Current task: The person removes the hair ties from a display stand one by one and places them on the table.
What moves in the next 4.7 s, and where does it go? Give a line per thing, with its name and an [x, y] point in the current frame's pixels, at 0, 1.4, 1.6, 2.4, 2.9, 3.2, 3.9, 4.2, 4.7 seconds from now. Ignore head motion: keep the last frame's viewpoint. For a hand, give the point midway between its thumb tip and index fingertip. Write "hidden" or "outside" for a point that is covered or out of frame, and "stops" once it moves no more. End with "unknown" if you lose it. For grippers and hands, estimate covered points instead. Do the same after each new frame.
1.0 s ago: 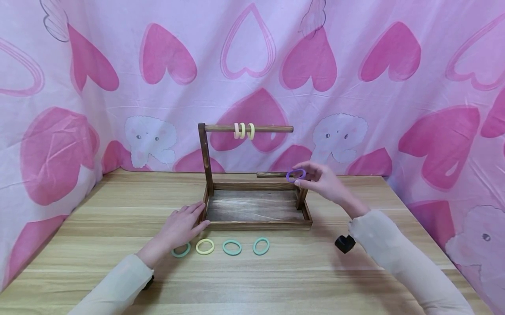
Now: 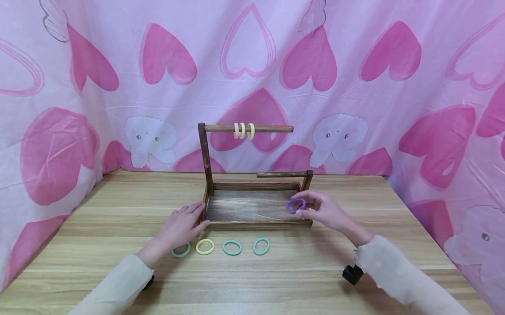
purple hair tie: [296, 206] [287, 239] [286, 242] [285, 247] stops
right hand: [296, 207] [287, 242] [286, 245] [288, 245] [291, 236] [293, 227] [298, 193] [299, 181] [301, 164]

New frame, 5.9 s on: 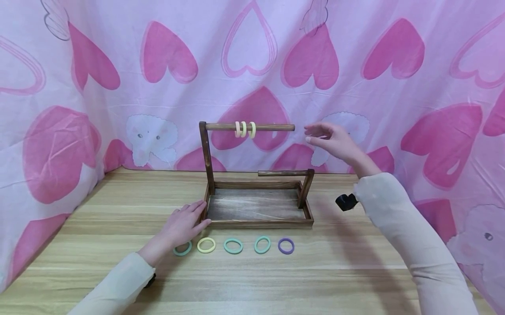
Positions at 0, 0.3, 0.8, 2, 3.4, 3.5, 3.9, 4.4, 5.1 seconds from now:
yellow hair tie: [252, 130] [252, 130] [252, 130] [252, 130] [256, 129] [258, 129] [265, 128] [273, 128] [276, 128]
right hand: [307, 133] [302, 125] [286, 118] [255, 124] [253, 130] [254, 130] [262, 131] [270, 130] [274, 130]

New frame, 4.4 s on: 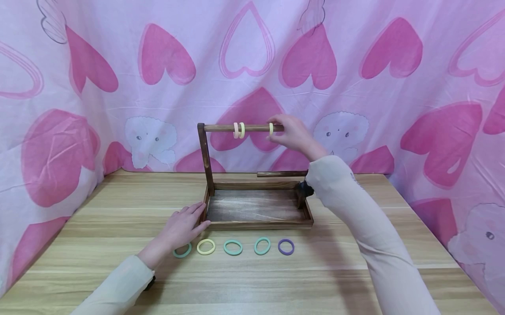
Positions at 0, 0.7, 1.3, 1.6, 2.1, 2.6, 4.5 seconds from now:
yellow hair tie: [271, 129] [275, 128] [284, 128] [288, 128] [295, 129] [303, 129] [308, 176]
right hand: [268, 131] [272, 130] [280, 130] [284, 130] [291, 130] [300, 129] [306, 175]

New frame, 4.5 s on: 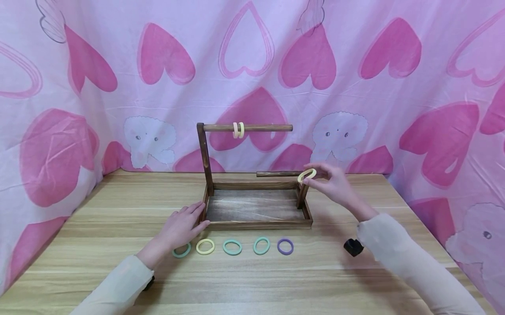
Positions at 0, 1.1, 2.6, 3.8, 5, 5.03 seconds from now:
yellow hair tie: [307, 176] [312, 202] [311, 238] [308, 246] stops
right hand: [306, 175] [312, 203] [311, 241] [312, 243] [320, 193] [320, 192]

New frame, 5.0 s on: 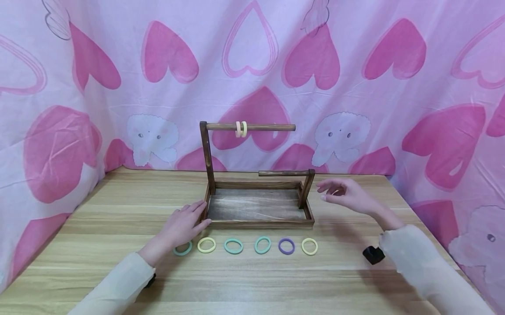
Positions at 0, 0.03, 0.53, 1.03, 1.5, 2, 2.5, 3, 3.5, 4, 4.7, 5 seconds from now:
right hand: [322, 193] [322, 192] [324, 170] [320, 148] [313, 132] [304, 120] [283, 120] [265, 122] [252, 125] [243, 128] stops

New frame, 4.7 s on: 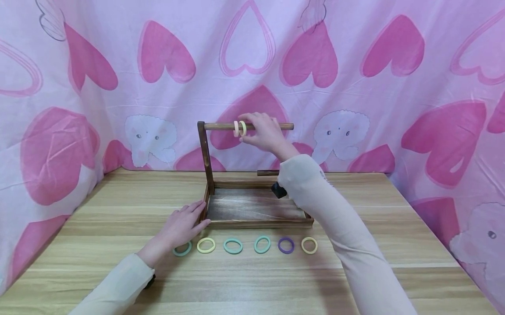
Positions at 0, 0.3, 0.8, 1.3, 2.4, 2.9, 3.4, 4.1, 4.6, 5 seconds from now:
yellow hair tie: [243, 129] [242, 129] [242, 128] [255, 126] [274, 126] [284, 126] [290, 127] [299, 129] [302, 132] [303, 135]
right hand: [238, 128] [238, 129] [241, 128] [252, 126] [272, 125] [280, 126] [288, 125] [296, 128] [301, 132] [302, 134]

